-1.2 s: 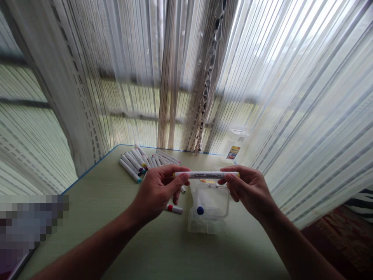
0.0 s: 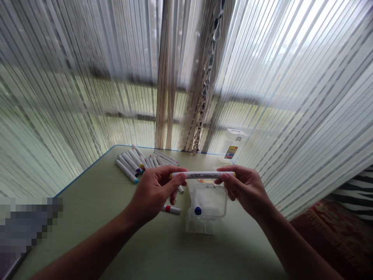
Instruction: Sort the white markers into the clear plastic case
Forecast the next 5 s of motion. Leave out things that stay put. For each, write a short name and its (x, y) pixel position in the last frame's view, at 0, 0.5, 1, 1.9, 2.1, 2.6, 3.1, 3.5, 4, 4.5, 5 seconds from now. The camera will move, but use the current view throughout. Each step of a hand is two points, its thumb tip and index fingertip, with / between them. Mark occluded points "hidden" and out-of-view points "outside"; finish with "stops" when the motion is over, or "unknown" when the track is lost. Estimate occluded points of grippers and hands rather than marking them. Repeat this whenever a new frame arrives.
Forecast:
left hand: (189, 176)/(188, 173) (189, 176)/(188, 172) (189, 176)/(188, 172) (189, 176)/(188, 172) (189, 176)/(188, 172) (190, 176)/(188, 172) (189, 177)/(188, 172) (189, 176)/(188, 172) (190, 178)/(189, 174) (188, 177)/(188, 172) (190, 186)/(192, 173)

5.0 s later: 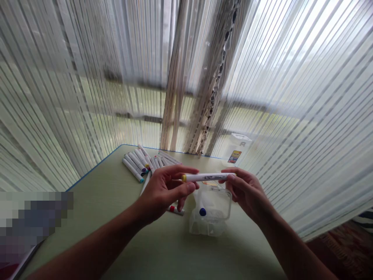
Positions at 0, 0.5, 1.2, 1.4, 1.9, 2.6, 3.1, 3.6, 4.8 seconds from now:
left hand: (198, 187)/(199, 174) (201, 198)/(205, 180) (196, 178)/(192, 174) (199, 179)/(193, 174) (196, 177)/(192, 173) (199, 183)/(196, 177) (193, 177)/(191, 175) (193, 178)/(190, 176) (194, 181)/(192, 179)
right hand: (227, 176)/(221, 173) (226, 179)/(223, 177) (226, 188)/(225, 183) (228, 189)/(225, 183) (232, 184)/(229, 181) (226, 178)/(222, 175) (225, 181)/(224, 178) (229, 191)/(228, 183) (224, 180)/(223, 178)

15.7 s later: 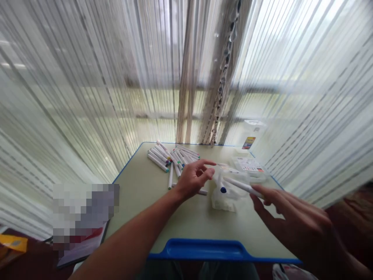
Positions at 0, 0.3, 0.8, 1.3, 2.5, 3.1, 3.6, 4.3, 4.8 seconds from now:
white marker with yellow ends: (240, 186) (240, 184) (227, 181) (223, 181) (226, 180) (226, 183) stops
left hand: (214, 170)/(217, 166) (221, 176)/(221, 168) (225, 179)/(223, 169) (227, 178)/(223, 168) (226, 177)/(219, 167) (224, 181)/(222, 170) (223, 181)/(221, 170) (223, 180)/(222, 169) (194, 160)/(196, 161)
right hand: (255, 199)/(251, 193) (250, 192)/(245, 186) (233, 191)/(229, 190) (231, 192)/(229, 190) (238, 197)/(231, 182) (238, 194)/(230, 187) (236, 194)/(230, 189) (245, 193)/(237, 183) (237, 139)/(233, 147)

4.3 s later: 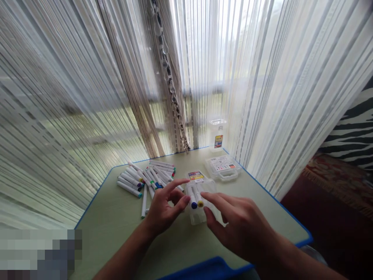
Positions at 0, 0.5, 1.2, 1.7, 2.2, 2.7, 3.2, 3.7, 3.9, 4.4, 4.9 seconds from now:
white marker with pale pink ends: (162, 163) (162, 163) (162, 163) (168, 166) (167, 160) (167, 152) (182, 172) stops
left hand: (190, 197)/(190, 182) (164, 179)/(167, 179) (161, 180)/(165, 175) (169, 167)/(167, 160) unknown
right hand: (209, 208)/(200, 199) (199, 147)/(199, 155) (199, 158)/(201, 166) (199, 159)/(201, 167) (198, 160)/(203, 168) (209, 145)/(204, 149) (198, 164)/(195, 164) (195, 168)/(195, 166) (197, 165)/(194, 164) (195, 172)/(193, 166) (194, 167)/(193, 168)

